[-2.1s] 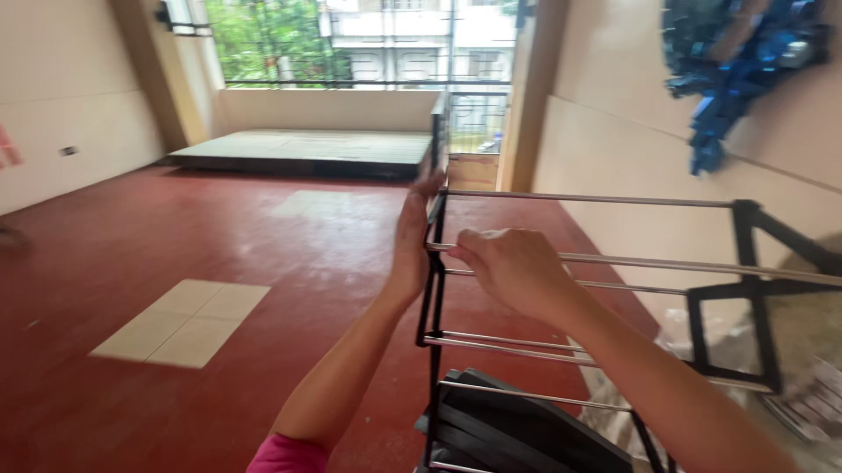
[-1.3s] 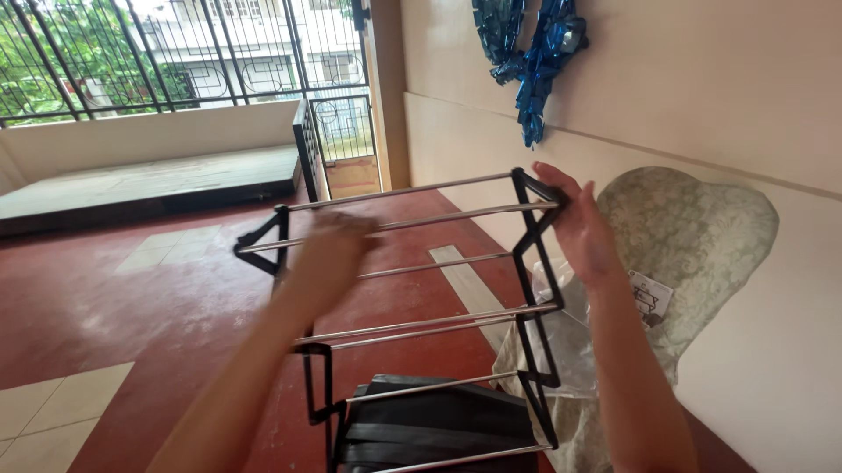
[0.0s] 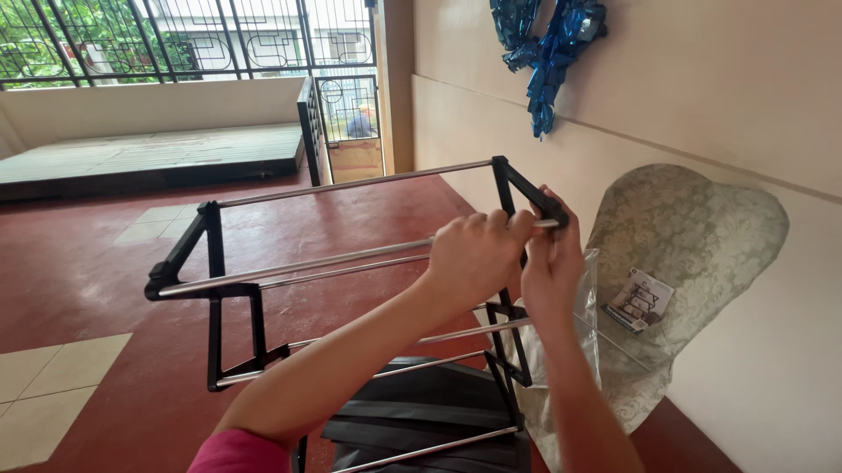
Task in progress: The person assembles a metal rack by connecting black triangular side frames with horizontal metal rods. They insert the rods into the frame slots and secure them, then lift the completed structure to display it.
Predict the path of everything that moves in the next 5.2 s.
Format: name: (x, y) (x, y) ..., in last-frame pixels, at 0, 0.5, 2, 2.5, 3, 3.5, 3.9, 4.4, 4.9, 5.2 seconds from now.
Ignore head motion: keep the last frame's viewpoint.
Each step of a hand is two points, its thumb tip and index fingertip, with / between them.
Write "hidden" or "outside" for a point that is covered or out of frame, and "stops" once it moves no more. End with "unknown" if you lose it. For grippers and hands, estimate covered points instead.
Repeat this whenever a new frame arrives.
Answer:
black-framed metal rack: (371, 305) (370, 309) (368, 317) (365, 315) (383, 320) (398, 318) (410, 316) (409, 320) (414, 322) (416, 323)
left hand: (533, 230)/(510, 233) (526, 236)/(514, 242) (496, 350)/(498, 337) (501, 349)/(499, 345) (498, 352)/(491, 324) (213, 326)/(243, 325) stops
right hand: (539, 227)/(547, 196) (539, 232)/(563, 230) (538, 253)/(506, 309) (536, 262)/(530, 310) (527, 264)/(517, 310) (504, 287)/(500, 310) (345, 340)/(340, 310) (270, 357)/(270, 344) (280, 359)/(280, 347) (282, 362)/(277, 347)

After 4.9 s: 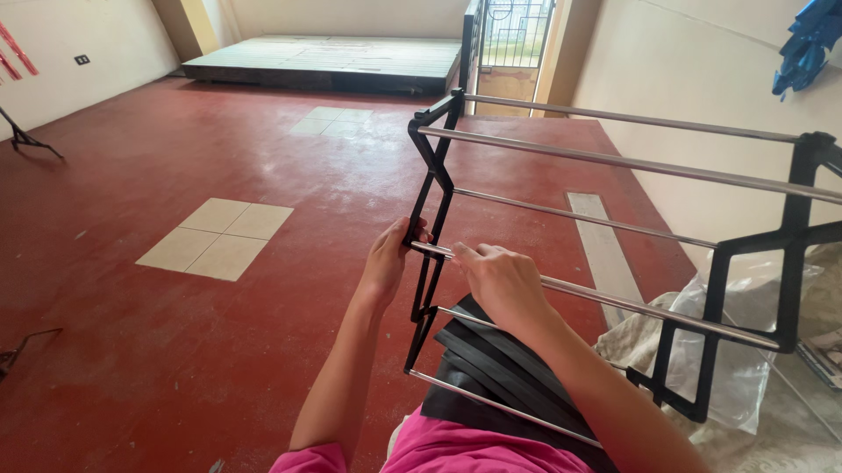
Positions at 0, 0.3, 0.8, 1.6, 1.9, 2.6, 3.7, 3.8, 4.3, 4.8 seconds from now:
black-framed metal rack: (599, 269) (601, 271) (602, 272) (600, 273) (600, 272) (607, 276) (610, 282) (614, 282) (617, 275) (610, 283)
left hand: (402, 219)/(424, 225) (402, 219)/(425, 225) (405, 220)/(429, 225) (409, 221)/(432, 221) (408, 222)/(431, 225) (396, 211)/(433, 244) (433, 223)/(431, 255) (433, 224)/(429, 255) (415, 230)/(441, 228) (446, 259)/(459, 260)
right hand: (458, 262)/(459, 252) (460, 266)/(457, 251) (459, 266)/(459, 252) (471, 270)/(459, 253) (467, 270)/(456, 252) (465, 275)/(460, 256) (458, 300)/(477, 302) (458, 296)/(478, 300) (473, 258)/(483, 253) (491, 286)/(496, 270)

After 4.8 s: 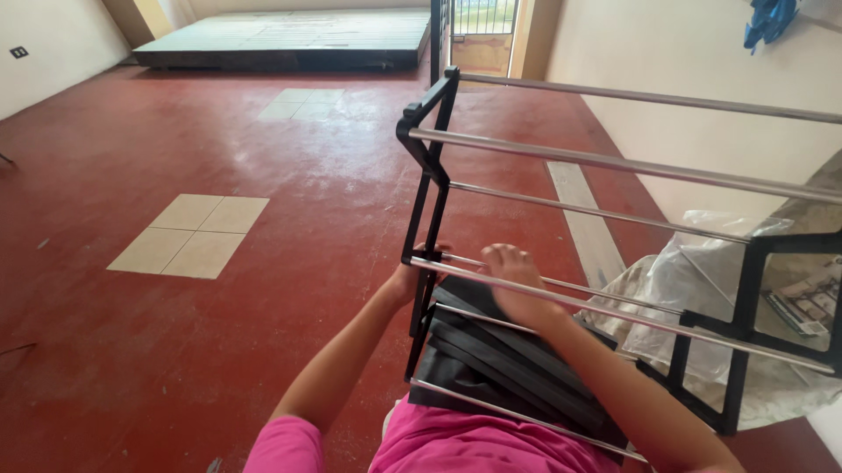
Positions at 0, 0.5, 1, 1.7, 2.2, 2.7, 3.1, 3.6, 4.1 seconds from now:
black-framed metal rack: (599, 263) (591, 266) (586, 268) (584, 260) (535, 260) (532, 254) (524, 241) (517, 217) (511, 224)
loose metal rod: (721, 294) (721, 294) (721, 294) (721, 294) (721, 294) (721, 294) (721, 294) (721, 294) (773, 253)
left hand: (432, 249)/(446, 249) (451, 245)/(454, 264) (435, 238)/(447, 252) (494, 321)/(482, 299) (650, 318)/(653, 290) (661, 303)/(654, 304) (644, 300)/(639, 301) (641, 285)/(627, 291) (638, 284)/(625, 286)
right hand: (479, 275)/(483, 259) (478, 271)/(478, 274) (472, 268)/(479, 274) (766, 421)/(738, 416) (687, 274)/(652, 285) (667, 254)/(653, 289) (683, 278)/(673, 284) (762, 357)/(799, 339) (741, 331)/(720, 338)

